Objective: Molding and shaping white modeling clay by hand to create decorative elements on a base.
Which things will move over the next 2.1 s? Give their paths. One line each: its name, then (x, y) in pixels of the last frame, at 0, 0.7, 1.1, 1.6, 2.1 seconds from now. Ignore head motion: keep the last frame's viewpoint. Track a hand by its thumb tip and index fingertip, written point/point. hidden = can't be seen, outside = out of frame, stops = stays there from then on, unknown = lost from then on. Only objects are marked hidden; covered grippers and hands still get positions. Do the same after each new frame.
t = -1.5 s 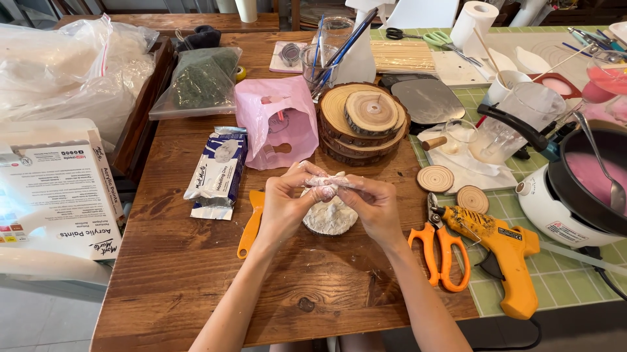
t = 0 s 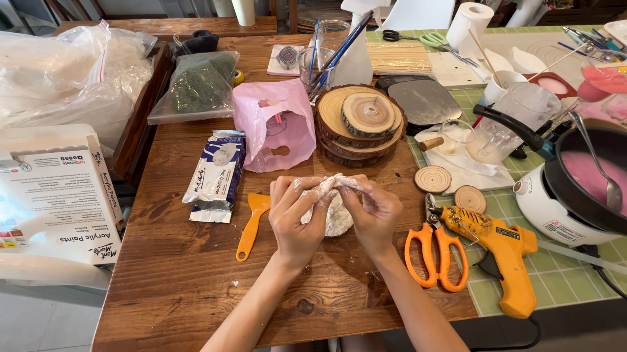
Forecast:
left hand: (327, 194)/(329, 185) (321, 187)/(323, 182) (324, 185)/(319, 175) (326, 190)/(327, 181) (326, 188)/(330, 183)

